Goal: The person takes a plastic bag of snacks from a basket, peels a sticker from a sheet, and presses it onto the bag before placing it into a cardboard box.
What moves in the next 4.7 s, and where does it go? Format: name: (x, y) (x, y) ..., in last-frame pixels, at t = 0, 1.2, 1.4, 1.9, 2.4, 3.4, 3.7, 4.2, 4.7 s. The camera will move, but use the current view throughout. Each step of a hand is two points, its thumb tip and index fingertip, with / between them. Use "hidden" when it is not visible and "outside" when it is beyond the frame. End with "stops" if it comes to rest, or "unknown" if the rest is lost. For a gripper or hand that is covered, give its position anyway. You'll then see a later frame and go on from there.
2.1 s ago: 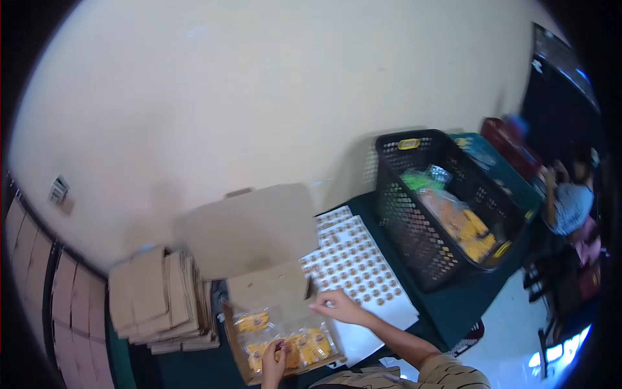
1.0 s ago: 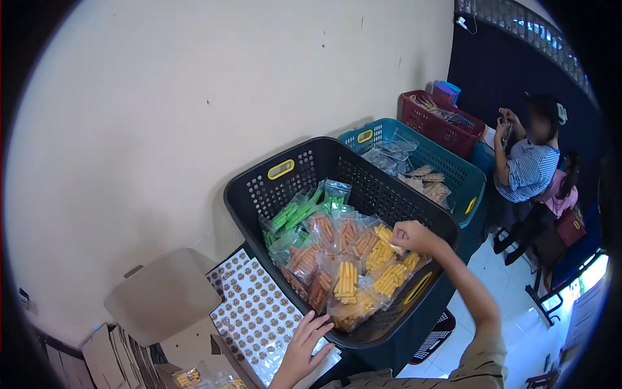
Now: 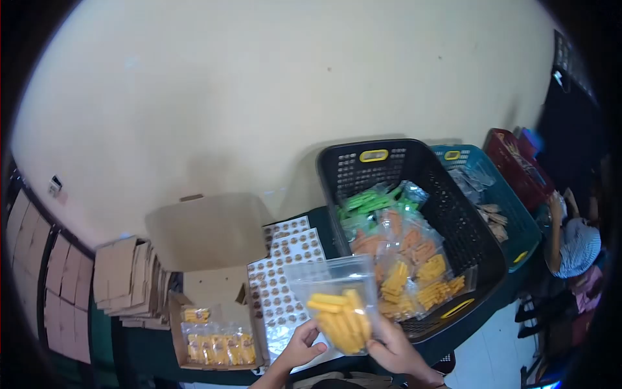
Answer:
clear bag of yellow snack sticks: (337, 309) (194, 330) (188, 333) (186, 334) (191, 338) (188, 333) (189, 333) (184, 331) (189, 331)
round brown logo sticker: hidden hidden (315, 325) (272, 322) (178, 349) (177, 338) (179, 337) (179, 334) (185, 334)
left hand: (326, 341)/(331, 320) (192, 340)/(191, 329) (187, 342)/(187, 333) (184, 345)/(185, 335) (184, 351)/(186, 336) (178, 339)/(183, 329) (179, 338)/(185, 331) (172, 332)/(181, 330) (178, 334)/(187, 329)
right hand: (371, 343)/(359, 317) (317, 325)/(322, 319) (316, 329)/(318, 323) (276, 324)/(277, 326) (182, 350)/(184, 343) (181, 339)/(183, 330) (182, 338)/(185, 330) (183, 332)/(192, 318) (189, 338)/(190, 330)

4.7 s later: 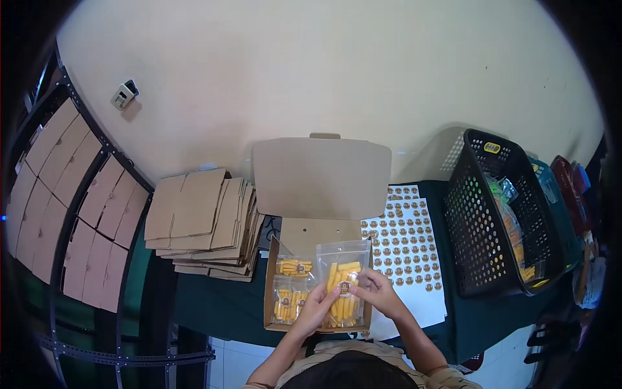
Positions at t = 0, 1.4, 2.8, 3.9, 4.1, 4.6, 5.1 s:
clear bag of yellow snack sticks: (343, 283) (340, 286) (344, 260) (324, 263) (320, 261) (334, 268) (330, 276)
round brown logo sticker: (344, 287) (345, 291) (345, 265) (323, 271) (317, 268) (332, 272) (330, 280)
left hand: (339, 286)/(343, 281) (337, 291)/(333, 282) (338, 270)/(339, 258) (314, 240)/(314, 239) (302, 236)/(302, 237) (322, 250)/(321, 247) (323, 244)/(311, 231)
right hand: (352, 292)/(352, 282) (342, 298)/(344, 280) (352, 257)/(349, 254) (331, 245)/(339, 240) (344, 244)/(350, 239) (356, 252)/(361, 249) (352, 249)/(355, 245)

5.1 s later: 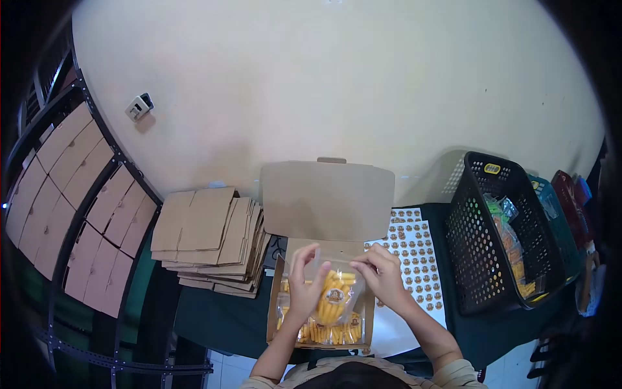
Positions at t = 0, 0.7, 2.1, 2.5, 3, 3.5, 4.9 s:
round brown logo sticker: (334, 296) hidden (344, 298) (338, 290) (340, 286) stops
left hand: (328, 262)/(318, 250) (331, 278)/(333, 273) (289, 273)/(304, 271) (301, 288)/(303, 284) (327, 292)/(324, 281) (326, 293)/(320, 275) (403, 298)/(404, 294)
right hand: (355, 267)/(358, 264) (341, 283)/(346, 276) (342, 306)/(337, 303) (333, 292)/(328, 296) (344, 299)/(345, 298) (347, 305)/(349, 292) (543, 260)/(542, 264)

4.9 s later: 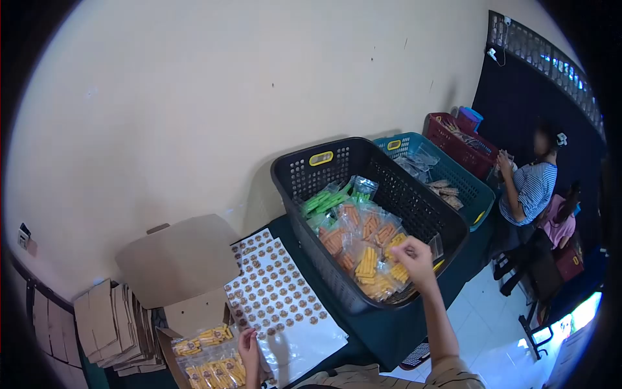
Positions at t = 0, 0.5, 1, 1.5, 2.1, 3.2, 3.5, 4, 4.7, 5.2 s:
clear bag of yellow snack sticks: (367, 263) (366, 263) (383, 220) (293, 314) (236, 335) (200, 347) (199, 351) (191, 358) stops
left hand: (254, 335)/(254, 331) (248, 349)/(246, 346) (251, 346)/(251, 342) (271, 336)/(259, 315) (235, 350)/(229, 336) (202, 362)/(199, 351) (200, 366)/(196, 355) (193, 373)/(190, 362) stops
right hand: (393, 250)/(396, 253) (371, 260)/(368, 247) (402, 218)/(404, 203) (329, 321)/(336, 288) (264, 352)/(259, 350) (313, 320)/(316, 318) (315, 318)/(318, 317) (311, 320)/(316, 321) stops

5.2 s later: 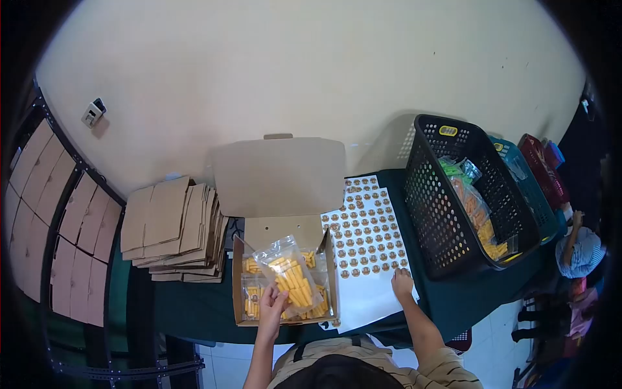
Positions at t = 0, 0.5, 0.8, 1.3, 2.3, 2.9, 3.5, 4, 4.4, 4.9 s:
clear bag of yellow snack sticks: (289, 275) (305, 277) (298, 281) (304, 281) (308, 285) (304, 285) (305, 285) (301, 284) stops
round brown logo sticker: (397, 272) (402, 276) (381, 260) (318, 289) (312, 290) (308, 289) (312, 288) (305, 288) (305, 284) (307, 283)
left hand: (285, 292)/(281, 281) (299, 291)/(294, 279) (295, 290)/(294, 275) (302, 291)/(300, 275) (308, 295)/(305, 278) (302, 293)/(300, 278) (302, 294)/(304, 282) (299, 288)/(299, 281) stops
right hand: (395, 275)/(397, 275) (405, 269)/(407, 274) (383, 262)/(382, 260) (326, 295)/(323, 288) (318, 294)/(326, 280) (314, 293)/(330, 276) (314, 289)/(320, 282) (306, 300)/(312, 280) (306, 288)/(313, 280) (308, 287)/(311, 279)

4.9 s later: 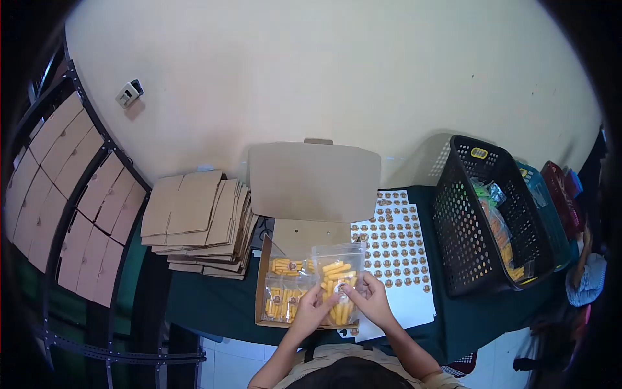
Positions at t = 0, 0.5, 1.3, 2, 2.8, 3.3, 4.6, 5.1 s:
clear bag of yellow snack sticks: (339, 284) (342, 289) (342, 291) (336, 292) (339, 296) (329, 308) (328, 303) (322, 310)
round brown logo sticker: (342, 288) (345, 294) (344, 295) (338, 296) (339, 301) hidden hidden hidden
left hand: (333, 295)/(332, 286) (339, 299)/(337, 286) (341, 303)/(339, 293) (333, 294)/(335, 289) (323, 295)/(322, 284) (322, 292)/(322, 290) (316, 295)/(317, 290) (309, 294)/(309, 295)
right hand: (344, 292)/(347, 284) (349, 286)/(351, 287) (348, 297)/(349, 288) (340, 298)/(345, 289) (344, 298)/(344, 287) (336, 298)/(340, 289) (333, 302)/(341, 283) (329, 308)/(338, 303)

